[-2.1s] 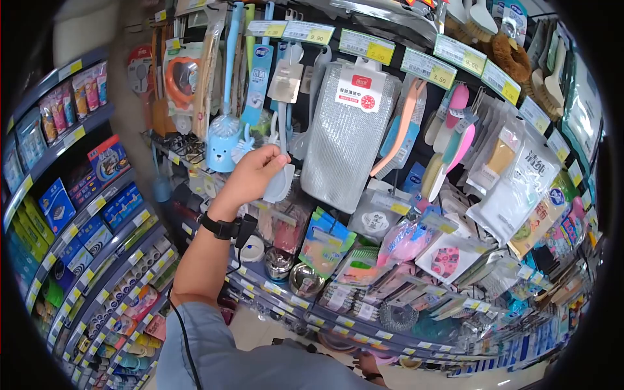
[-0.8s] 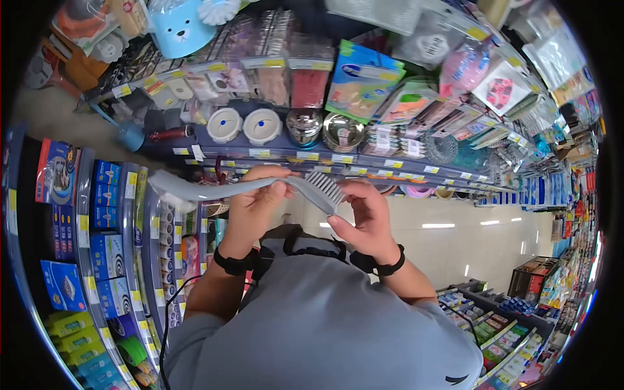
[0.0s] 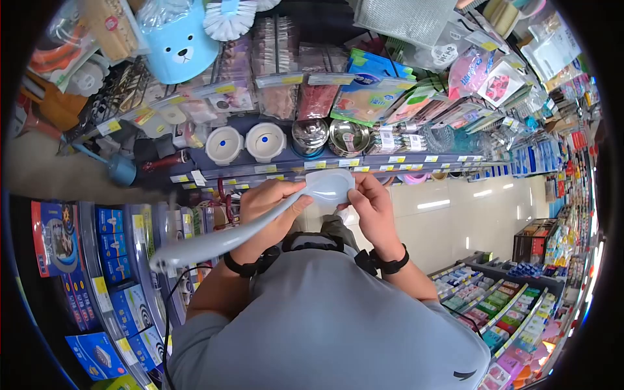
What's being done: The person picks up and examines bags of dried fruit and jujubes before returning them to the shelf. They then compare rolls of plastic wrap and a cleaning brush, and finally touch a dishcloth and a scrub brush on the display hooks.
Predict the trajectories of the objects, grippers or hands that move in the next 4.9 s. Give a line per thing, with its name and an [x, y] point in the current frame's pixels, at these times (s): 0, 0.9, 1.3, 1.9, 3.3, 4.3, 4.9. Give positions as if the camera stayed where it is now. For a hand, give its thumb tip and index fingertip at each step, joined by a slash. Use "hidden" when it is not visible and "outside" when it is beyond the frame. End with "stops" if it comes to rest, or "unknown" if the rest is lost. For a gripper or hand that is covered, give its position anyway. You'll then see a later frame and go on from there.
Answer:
gray long-handled cleaning brush: [259, 223] [262, 184] [253, 193] [265, 205] [255, 195] [246, 196] [254, 198]
left hand: [310, 199]/[302, 187] [289, 183]/[294, 173] [290, 193]/[295, 180] [310, 212]/[306, 199] [294, 199]/[291, 190] [286, 200]/[283, 191] [293, 201]/[288, 192]
right hand: [347, 192]/[343, 184] [328, 208]/[332, 180] [323, 220]/[331, 174] [322, 202]/[336, 170] [319, 213]/[329, 188] [342, 171]/[355, 162] [317, 208]/[332, 155]

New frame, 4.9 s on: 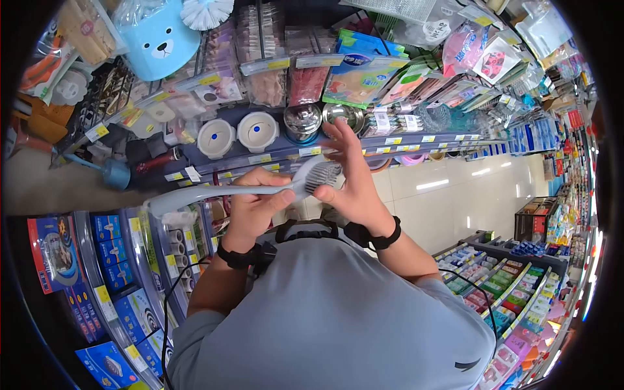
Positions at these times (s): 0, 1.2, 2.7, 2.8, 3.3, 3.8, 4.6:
gray long-handled cleaning brush: [246, 190] [244, 195] [251, 198] [251, 195] [223, 185] [228, 182] [251, 76]
left hand: [288, 190]/[282, 181] [294, 199]/[290, 187] [303, 206]/[300, 195] [296, 202]/[294, 191] [249, 178]/[252, 166] [242, 180]/[252, 177] [311, 131]/[293, 113]
right hand: [313, 195]/[326, 138] [336, 165]/[316, 155] [348, 156]/[324, 169] [352, 154]/[323, 167] [409, 142]/[351, 122] unknown

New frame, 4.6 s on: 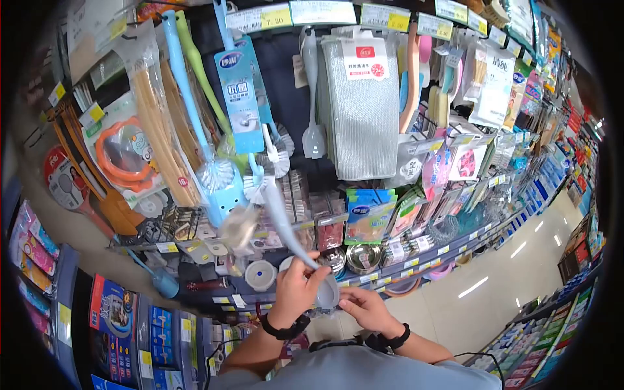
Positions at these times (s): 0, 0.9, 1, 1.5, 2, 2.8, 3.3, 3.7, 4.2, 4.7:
gray long-handled cleaning brush: [291, 240] [323, 113] [326, 112] [314, 107] [315, 93] [315, 93] [315, 93] [315, 93] [315, 93] hidden
left hand: [325, 267]/[315, 258] [339, 139]/[332, 137] [340, 138]/[332, 137] [325, 137]/[317, 135] [314, 218]/[312, 201] [329, 244]/[327, 237] [386, 233]/[383, 227] [418, 231]/[412, 228] [428, 226]/[422, 223] [428, 220]/[424, 222]
right hand: [340, 303]/[336, 288] [363, 301]/[358, 297] [363, 301]/[357, 297] [357, 300]/[352, 295] [355, 298]/[352, 293] [362, 291]/[354, 285] [415, 266]/[406, 261] [437, 254]/[430, 253] [440, 248]/[434, 246] [447, 246]/[442, 246]

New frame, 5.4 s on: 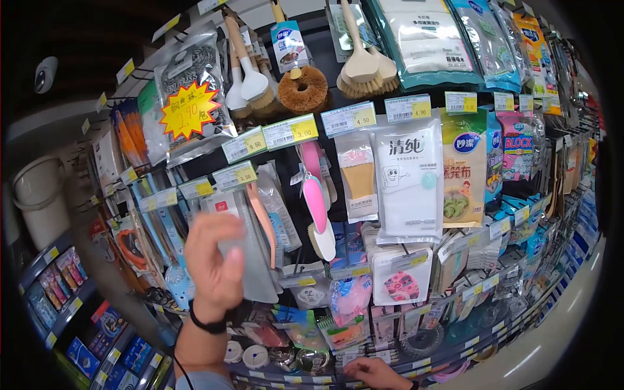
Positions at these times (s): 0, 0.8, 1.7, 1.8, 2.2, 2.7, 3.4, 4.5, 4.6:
white scrub brush with wooden handle: [249, 70] [246, 63] [231, 69] [231, 66] [229, 65] [240, 70] stops
left hand: [242, 251]/[238, 229] [256, 60]/[250, 52] [233, 59]/[236, 53] [232, 60]/[235, 54] [230, 69]/[235, 55] [317, 209]/[334, 200] [347, 293]/[345, 287] [181, 280]/[173, 273] [174, 280]/[167, 273]
right hand: [352, 375]/[346, 374] [362, 369]/[357, 365] [357, 368]/[353, 364] [357, 367]/[352, 364] [354, 368]/[350, 365] [353, 370]/[348, 366] [354, 375]/[349, 372] [256, 370]/[250, 366] [241, 370]/[234, 365]

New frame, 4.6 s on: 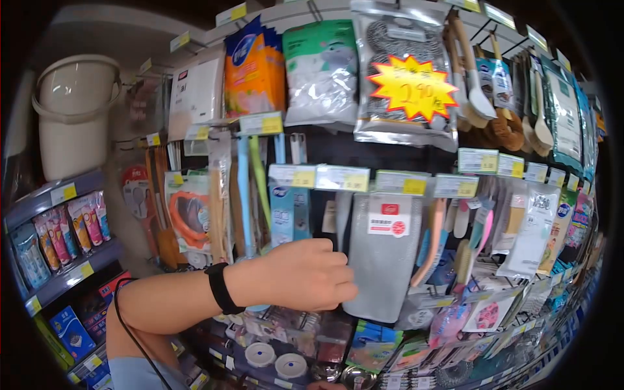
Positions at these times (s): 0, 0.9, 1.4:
left hand: [333, 299]/[332, 290] [265, 327]/[254, 319] [292, 360]/[298, 346]
right hand: outside/[312, 387] [303, 386]/[295, 376] outside/[354, 339]

